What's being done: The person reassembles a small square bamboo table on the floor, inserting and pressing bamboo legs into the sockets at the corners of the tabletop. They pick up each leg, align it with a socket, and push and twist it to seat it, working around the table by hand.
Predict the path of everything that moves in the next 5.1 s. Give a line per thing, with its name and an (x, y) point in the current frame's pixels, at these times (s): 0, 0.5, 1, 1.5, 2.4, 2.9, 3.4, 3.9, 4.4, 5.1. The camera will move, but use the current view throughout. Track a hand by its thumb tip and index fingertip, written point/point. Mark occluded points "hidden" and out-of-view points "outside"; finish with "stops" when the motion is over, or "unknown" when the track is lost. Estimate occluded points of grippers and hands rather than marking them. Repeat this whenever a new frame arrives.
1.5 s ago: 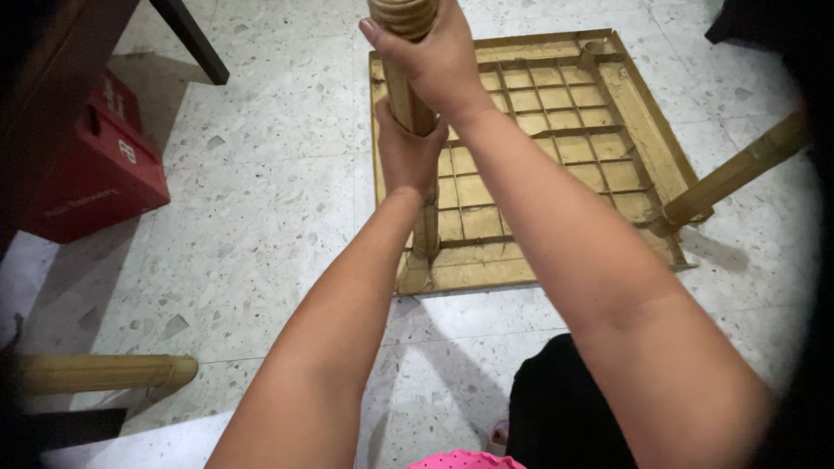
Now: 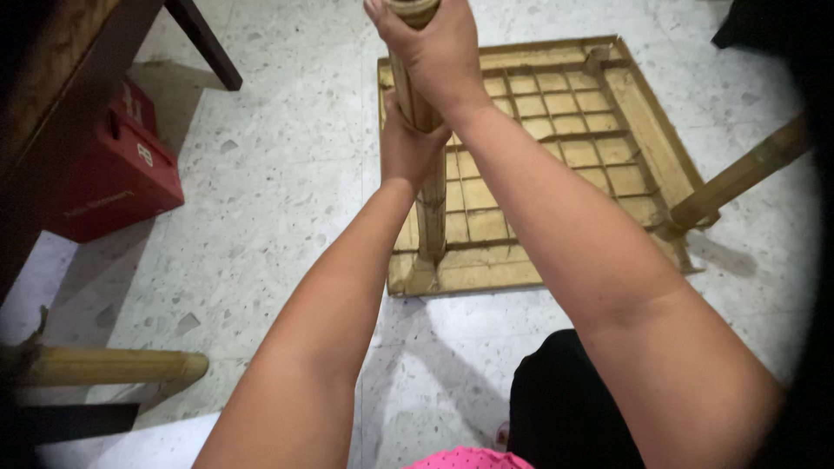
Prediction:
bamboo table leg with a tied strip: (91, 366) (91, 366) (91, 366) (91, 366) outside (76, 286) (269, 213) (335, 226) (436, 132) outside
left hand: (456, 121)/(408, 92) (434, 137)/(379, 83) (260, 154)/(256, 145) outside outside (79, 160)/outside (234, 139)/(139, 39) (284, 158)/(260, 75) (427, 58)/outside outside
right hand: (369, 8)/outside (371, 18)/outside (248, 75)/(258, 80) (72, 201)/outside (105, 225)/(33, 192) (162, 226)/(118, 140) (240, 194)/(228, 124) (292, 204)/(282, 128) (420, 141)/(415, 45) outside

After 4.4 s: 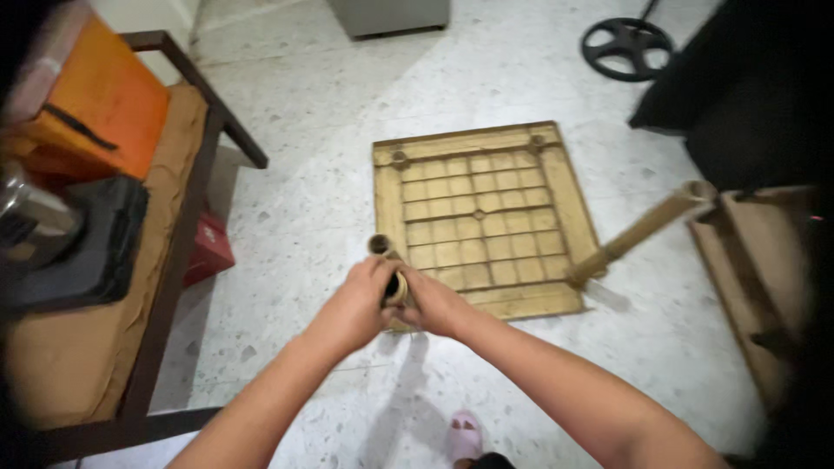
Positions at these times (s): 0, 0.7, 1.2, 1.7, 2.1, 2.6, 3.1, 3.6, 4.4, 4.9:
bamboo table leg with a tied strip: (401, 300) (437, 232) (378, 165) (356, 118) (372, 83) (388, 83) (395, 91) (391, 100) (393, 107) (392, 100)
left hand: (391, 317)/(399, 267) (436, 207)/(427, 148) (387, 143)/(381, 93) (365, 114)/(368, 67) (372, 89)/(378, 54) (383, 85)/(392, 63) (385, 77)/(398, 61) (376, 85)/(391, 73) (396, 103)/(406, 80) (400, 94)/(404, 68)
right hand: (394, 313)/(392, 265) (430, 212)/(434, 148) (378, 146)/(390, 100) (366, 112)/(372, 63) (368, 83)/(373, 45) (376, 71)/(385, 45) (383, 78)/(397, 49) (379, 80)/(394, 67) (380, 79)/(396, 68) (379, 69)/(394, 45)

